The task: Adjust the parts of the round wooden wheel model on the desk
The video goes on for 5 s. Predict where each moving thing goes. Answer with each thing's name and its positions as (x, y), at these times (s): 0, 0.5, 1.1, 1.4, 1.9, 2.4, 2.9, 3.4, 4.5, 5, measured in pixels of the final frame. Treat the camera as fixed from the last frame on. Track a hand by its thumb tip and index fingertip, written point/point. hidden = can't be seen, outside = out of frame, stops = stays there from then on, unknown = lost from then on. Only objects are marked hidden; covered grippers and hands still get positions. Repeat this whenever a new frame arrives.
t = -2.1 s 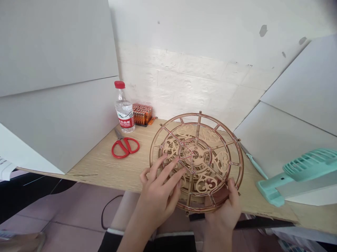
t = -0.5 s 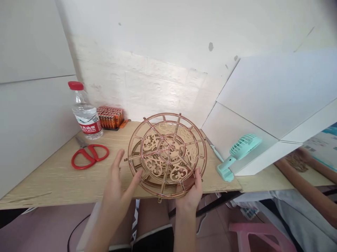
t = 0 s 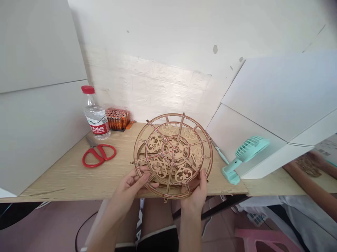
round wooden spoked wheel with ornate cutouts: (174, 152) (170, 147) (167, 146) (168, 150) (169, 149) (172, 144) (160, 154) (160, 158) (169, 146) (163, 149)
left hand: (150, 175)/(152, 169) (149, 172)/(149, 166) (149, 170)/(146, 164) (152, 175)/(148, 164) (154, 179)/(152, 171) (154, 179)/(151, 171) (141, 171)/(140, 161) (131, 174)/(133, 159) (165, 182)/(166, 163) (163, 181)/(158, 160)
right hand: (203, 169)/(199, 160) (202, 169)/(194, 163) (194, 166)/(193, 161) (199, 166)/(194, 158) (200, 167)/(194, 159) (199, 168)/(196, 163) (188, 170)/(191, 159) (187, 168)/(192, 159) (189, 168)/(198, 160) (185, 168)/(194, 159)

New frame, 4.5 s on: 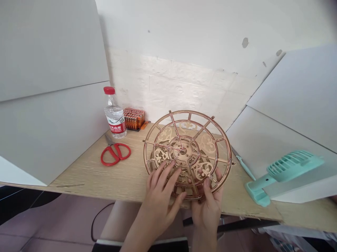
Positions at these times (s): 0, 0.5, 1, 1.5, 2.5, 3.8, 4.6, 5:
round wooden spoked wheel with ornate cutouts: (185, 150) (178, 153) (178, 156) stops
left hand: (179, 191)/(182, 170) (177, 190)/(174, 166) (170, 180)/(167, 163) (170, 161)/(171, 158) (170, 162)/(173, 159) (172, 156)/(171, 159) (172, 160)/(177, 157) (171, 159)/(178, 156)
right hand: (208, 179)/(218, 170) (203, 179)/(212, 168) (203, 180)/(211, 169) stops

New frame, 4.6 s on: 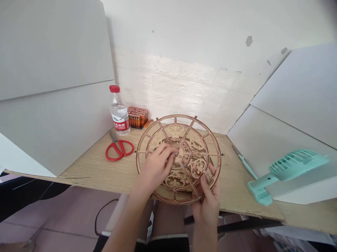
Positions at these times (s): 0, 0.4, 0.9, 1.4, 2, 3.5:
left hand: (174, 156)/(179, 153) (172, 155)/(179, 152) (170, 158)/(176, 150) (153, 145)/(161, 148) (167, 157)/(172, 141) (173, 164)/(177, 160)

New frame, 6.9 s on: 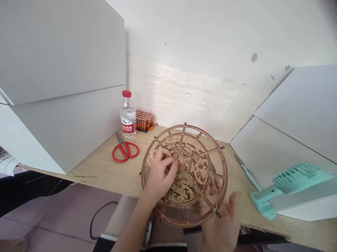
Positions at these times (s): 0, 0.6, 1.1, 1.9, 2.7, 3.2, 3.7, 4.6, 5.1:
round wooden spoked wheel with ornate cutouts: (182, 167) (183, 157) (190, 156) (187, 158) (187, 158) (186, 158) (184, 159) (178, 158) (169, 145)
left hand: (176, 161)/(177, 169) (171, 162)/(175, 157) (169, 160)/(176, 149) (168, 163)/(173, 153) (171, 163)/(174, 148) (173, 157)/(176, 147) (169, 155)/(173, 149) (159, 169)/(154, 155) (152, 165)/(140, 150)

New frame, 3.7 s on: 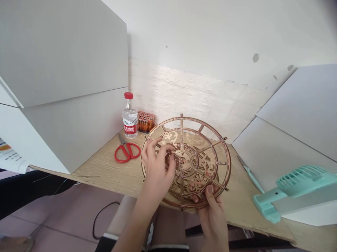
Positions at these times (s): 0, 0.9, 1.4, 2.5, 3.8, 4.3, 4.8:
round wooden spoked wheel with ornate cutouts: (185, 160) (179, 159) (170, 146) (189, 154) stops
left hand: (170, 156)/(174, 150) (160, 169)/(155, 156) (153, 166)/(142, 151) (156, 169)/(149, 160) (197, 173)/(198, 175) (198, 173)/(198, 172) (210, 158)/(209, 159)
right hand: (208, 185)/(206, 180) (213, 187)/(219, 176) (191, 186)/(191, 177) (207, 182)/(213, 172) stops

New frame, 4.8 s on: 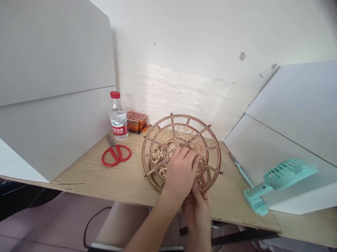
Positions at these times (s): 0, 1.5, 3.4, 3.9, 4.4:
left hand: (200, 158)/(199, 159) (197, 150)/(198, 151) unknown
right hand: (196, 181)/(203, 169) (196, 181)/(204, 171) (200, 185)/(200, 176) (203, 184)/(204, 175) (208, 186)/(209, 175)

